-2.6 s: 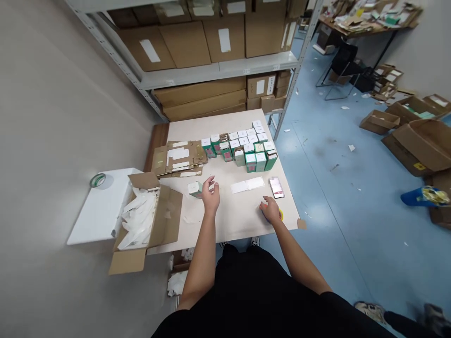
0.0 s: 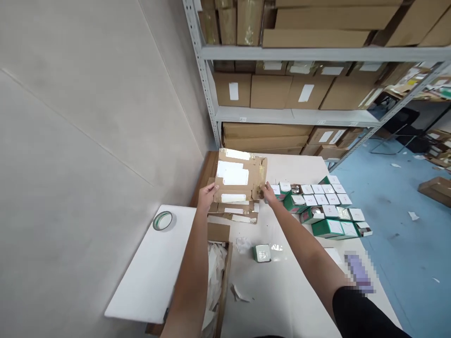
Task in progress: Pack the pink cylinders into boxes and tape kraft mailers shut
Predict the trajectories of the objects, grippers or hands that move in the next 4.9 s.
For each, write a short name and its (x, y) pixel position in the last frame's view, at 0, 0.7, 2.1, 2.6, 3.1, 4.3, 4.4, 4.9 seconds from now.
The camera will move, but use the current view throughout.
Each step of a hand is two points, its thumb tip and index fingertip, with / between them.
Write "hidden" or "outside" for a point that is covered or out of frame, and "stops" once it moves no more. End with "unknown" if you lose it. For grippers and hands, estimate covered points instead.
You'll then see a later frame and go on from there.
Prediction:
small kraft mailer box: (240, 177) (311, 233) (308, 300) (306, 302) (306, 304) (309, 300) (309, 300) (305, 298)
left hand: (219, 186)/(220, 183) (279, 235)/(266, 220) (289, 311)/(283, 287) (289, 314)/(281, 293) (287, 309)/(281, 298) (296, 299)/(289, 269) (296, 298)/(291, 269) (303, 312)/(292, 284)
right hand: (260, 184)/(261, 179) (345, 245)/(345, 234) (318, 295)/(321, 270) (323, 293)/(318, 279) (331, 307)/(325, 299) (324, 309)/(320, 289) (323, 309)/(320, 288) (327, 304)/(328, 283)

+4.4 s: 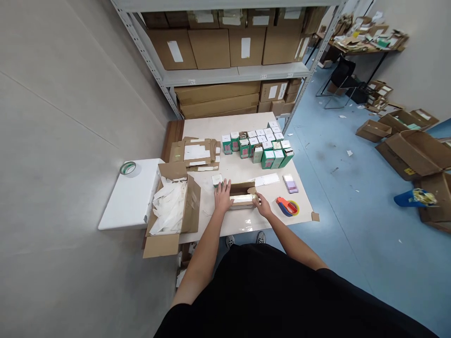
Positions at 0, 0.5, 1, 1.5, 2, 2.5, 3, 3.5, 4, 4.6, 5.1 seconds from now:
small kraft mailer box: (242, 195) (241, 197) (241, 196) (244, 199) (248, 201) stops
orange and blue tape dispenser: (287, 207) (287, 207) (290, 203) (289, 204) (264, 193) (257, 199) (255, 199) (254, 196) (254, 197) (248, 197) (248, 198)
left hand: (235, 198)/(230, 182) (241, 205)/(236, 194) (239, 206)/(235, 194) (235, 207)/(237, 198) (243, 208)/(247, 198) (244, 203)/(240, 188) (239, 191)/(239, 192) (233, 193)/(233, 198) (234, 195)/(233, 198) (233, 198)/(233, 202) (242, 209)/(239, 190)
right hand: (253, 200)/(255, 193) (256, 197)/(260, 189) (283, 208)/(285, 205) (285, 211)/(286, 208) (264, 202)/(263, 198) (257, 207)/(256, 203) (257, 206)/(255, 201) (255, 196)/(257, 195) (255, 197)/(257, 196) (248, 197)/(254, 196) (250, 198)/(255, 197)

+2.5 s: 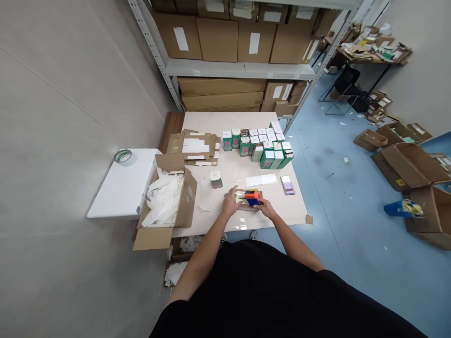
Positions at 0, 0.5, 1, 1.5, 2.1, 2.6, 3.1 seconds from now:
left hand: (240, 201)/(237, 186) (236, 188)/(237, 189) (230, 191)/(229, 195) (230, 192)/(229, 196) (229, 196)/(229, 199) (238, 207)/(236, 188) (238, 209)/(238, 189)
right hand: (253, 206)/(252, 202) (253, 205)/(252, 200) (252, 195)/(254, 194) (252, 196)/(253, 195) (245, 195)/(250, 195) (246, 197)/(251, 196) (254, 196)/(259, 196)

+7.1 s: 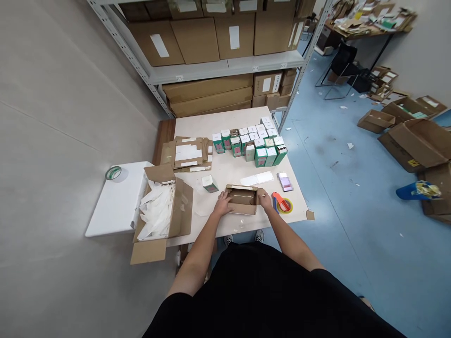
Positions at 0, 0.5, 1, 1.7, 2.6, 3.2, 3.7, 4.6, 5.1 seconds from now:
small kraft mailer box: (242, 199) (241, 199) (236, 205) (200, 228) (216, 208) (240, 199) stops
green and white product carton: (210, 184) (210, 184) (210, 184) (210, 184) (210, 184) (210, 184) (203, 187) (238, 196) (236, 198)
piece of white packing paper: hidden hidden hidden hidden (204, 187) (234, 197) hidden hidden hidden
left hand: (233, 208)/(233, 201) (232, 210)/(233, 209) (228, 218)/(229, 217) (204, 240)/(205, 240) (215, 222)/(216, 221) (230, 206)/(233, 201) (202, 183)/(199, 179) (228, 196)/(228, 195) (234, 211)/(231, 202)
right hand: (260, 193)/(260, 192) (259, 195)/(254, 190) (247, 198)/(248, 186) (172, 208)/(163, 202) (209, 188)/(207, 186) (235, 192)/(232, 187) (206, 181)/(204, 181) (250, 192)/(253, 190) (249, 191)/(251, 182)

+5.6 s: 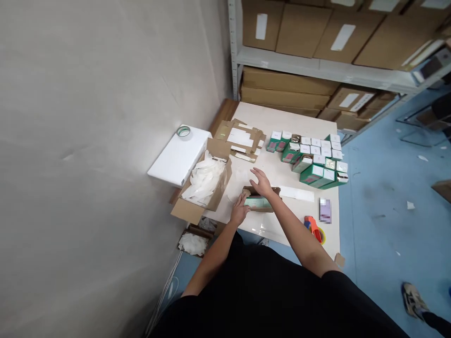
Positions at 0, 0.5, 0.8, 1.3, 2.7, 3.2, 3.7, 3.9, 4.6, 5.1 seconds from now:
small kraft mailer box: (259, 200) (237, 203) (236, 205) (239, 201) (267, 201) (269, 202) (267, 200) (268, 199) stops
piece of white packing paper: hidden hidden hidden (207, 161) (268, 199) (268, 199) (268, 199) (268, 199) (268, 199) hidden
left hand: (249, 209)/(251, 211) (231, 216)/(233, 217) (230, 217)/(232, 217) (232, 215)/(235, 215) (252, 198)/(244, 186) (255, 215)/(259, 194) (258, 204)/(260, 192) (259, 197)/(263, 185) (254, 201)/(257, 197) (260, 194)/(266, 184)
right hand: (251, 180)/(249, 170) (209, 171)/(205, 163) (208, 169)/(204, 165) (209, 162)/(208, 164) (282, 206)/(284, 198) (280, 211)/(291, 204) (275, 212)/(283, 201) (272, 212)/(279, 202) (279, 208)/(283, 203) (279, 206)/(289, 200)

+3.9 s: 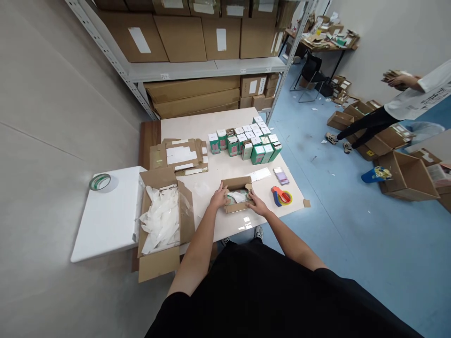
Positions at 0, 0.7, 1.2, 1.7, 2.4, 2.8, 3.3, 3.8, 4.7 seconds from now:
orange and blue tape dispenser: (281, 196) (281, 196) (281, 196) (281, 196) (284, 192) (284, 192) (257, 183) (253, 187) (257, 191)
left hand: (229, 199)/(228, 187) (227, 205)/(228, 200) (229, 196)/(229, 184) (235, 199)/(227, 193) (234, 198)/(226, 191) (239, 199)/(231, 192) (240, 199)/(233, 192) (248, 179)/(247, 176) (215, 191)/(216, 191)
right hand: (247, 204)/(248, 192) (251, 197)/(251, 191) (250, 195)/(254, 185) (249, 195)/(248, 189) (278, 197)/(280, 197) (278, 196)/(279, 194) (256, 193)/(254, 185) (252, 196)/(249, 189) (256, 193)/(259, 191)

